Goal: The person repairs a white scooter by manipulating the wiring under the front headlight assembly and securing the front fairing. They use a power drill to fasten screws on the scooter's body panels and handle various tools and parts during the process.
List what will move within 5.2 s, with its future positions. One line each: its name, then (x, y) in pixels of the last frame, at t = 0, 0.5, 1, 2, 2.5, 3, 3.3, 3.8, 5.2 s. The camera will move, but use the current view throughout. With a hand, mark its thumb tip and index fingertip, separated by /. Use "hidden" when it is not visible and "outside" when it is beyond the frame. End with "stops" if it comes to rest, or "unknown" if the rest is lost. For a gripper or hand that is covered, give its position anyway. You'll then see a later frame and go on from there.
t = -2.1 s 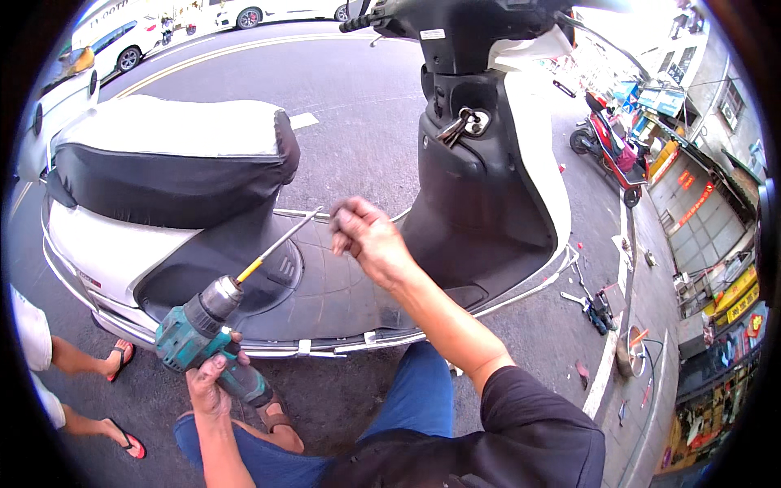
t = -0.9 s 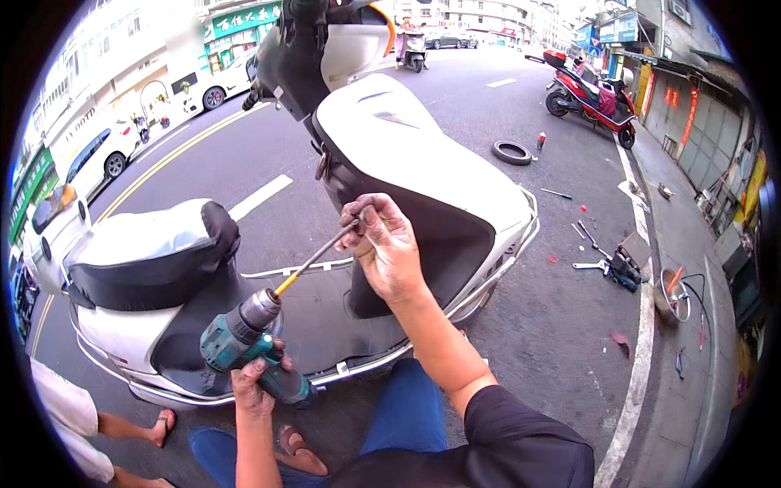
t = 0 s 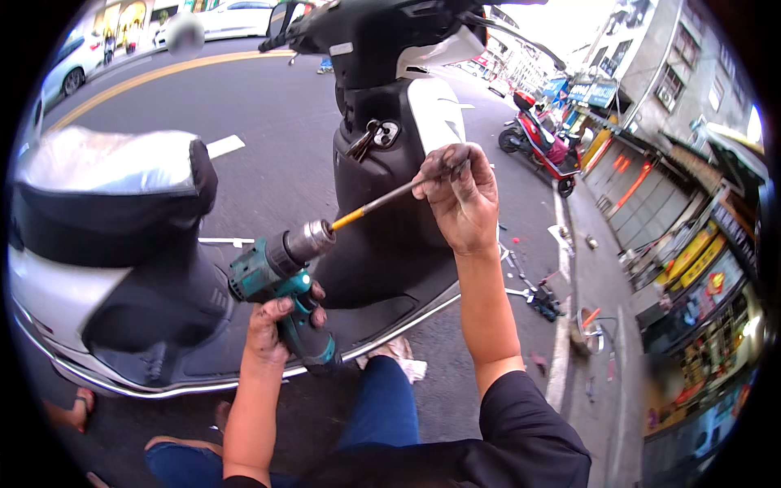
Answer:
teal cordless drill: (278, 271) (270, 246) (305, 235) (333, 222) (330, 218) (333, 213) (325, 196) (148, 282) (299, 283)
small dark screw: (459, 163) (374, 103) (347, 122) (367, 116) (366, 115) (370, 116) hidden hidden hidden
left hand: (288, 303)/(306, 282) (287, 267)/(290, 245) (318, 263)/(311, 243) (338, 249)/(338, 231) (338, 243)/(341, 225) (342, 236)/(343, 220) (333, 234)/(338, 218) (158, 320)/(147, 267) (316, 308)/(323, 285)
right hand: (469, 168)/(445, 157) (423, 137)/(459, 92) (432, 123)/(459, 96) (437, 123)/(448, 104) (438, 125)/(453, 104) (443, 126)/(455, 106) (489, 109)/(484, 96) (195, 342)/(184, 332) (456, 183)/(445, 171)

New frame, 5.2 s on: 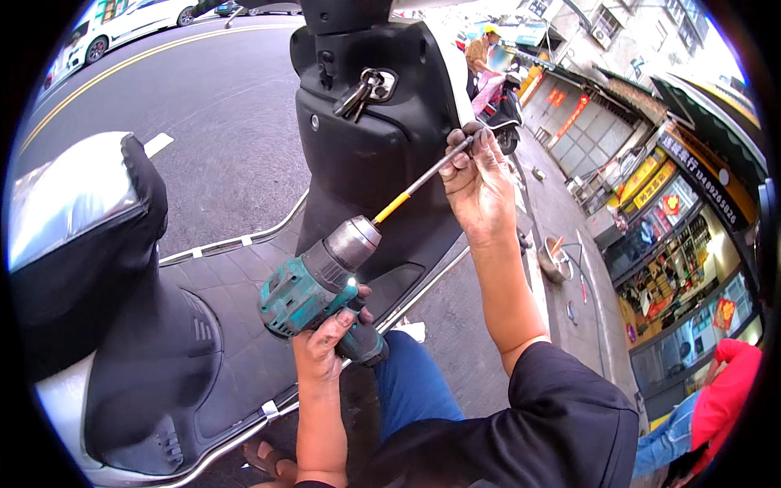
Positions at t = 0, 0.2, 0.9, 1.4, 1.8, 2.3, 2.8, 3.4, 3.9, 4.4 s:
teal cordless drill: (315, 287) (312, 286) (301, 285) (307, 275) (332, 263) (351, 260) (359, 265) (357, 260) (357, 256) (358, 251)
small dark screw: (476, 135) (470, 135) (457, 129) (427, 117) (450, 120) (462, 125) stops
left hand: (352, 311)/(340, 279) (352, 310)/(339, 279) (343, 310)/(329, 279) (338, 292)/(332, 271) (362, 287)/(355, 267) (376, 289)/(370, 267) (390, 296)/(376, 279) (384, 288)/(373, 269) (385, 285)/(376, 269) (383, 278)/(377, 264)
right hand: (488, 135)/(473, 123) (494, 134)/(476, 127) (473, 115)/(461, 119) (446, 67)/(469, 36) (436, 63)/(448, 31) (438, 64)/(452, 32) (442, 60)/(460, 30) (438, 60)/(450, 32) (445, 60)/(460, 26) (439, 61)/(449, 33)

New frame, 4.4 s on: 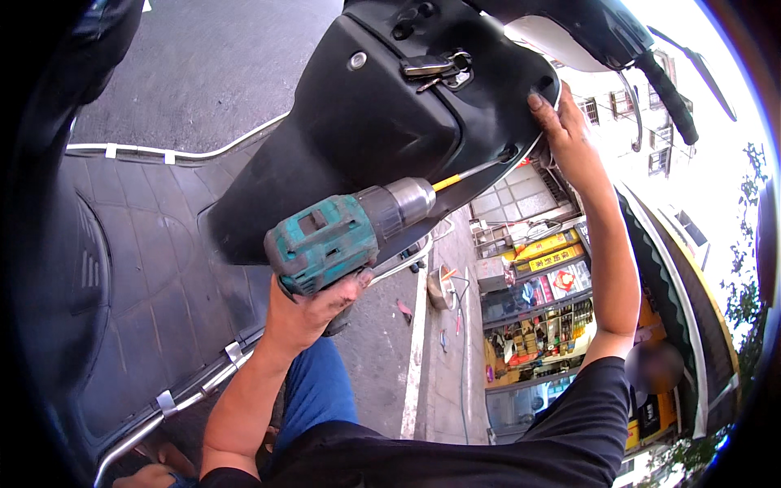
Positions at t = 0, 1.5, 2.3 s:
teal cordless drill: (338, 237) (338, 320) (282, 355)
right hand: (531, 97)/(541, 77) (341, 355)/(326, 317) (291, 390)/(270, 361)

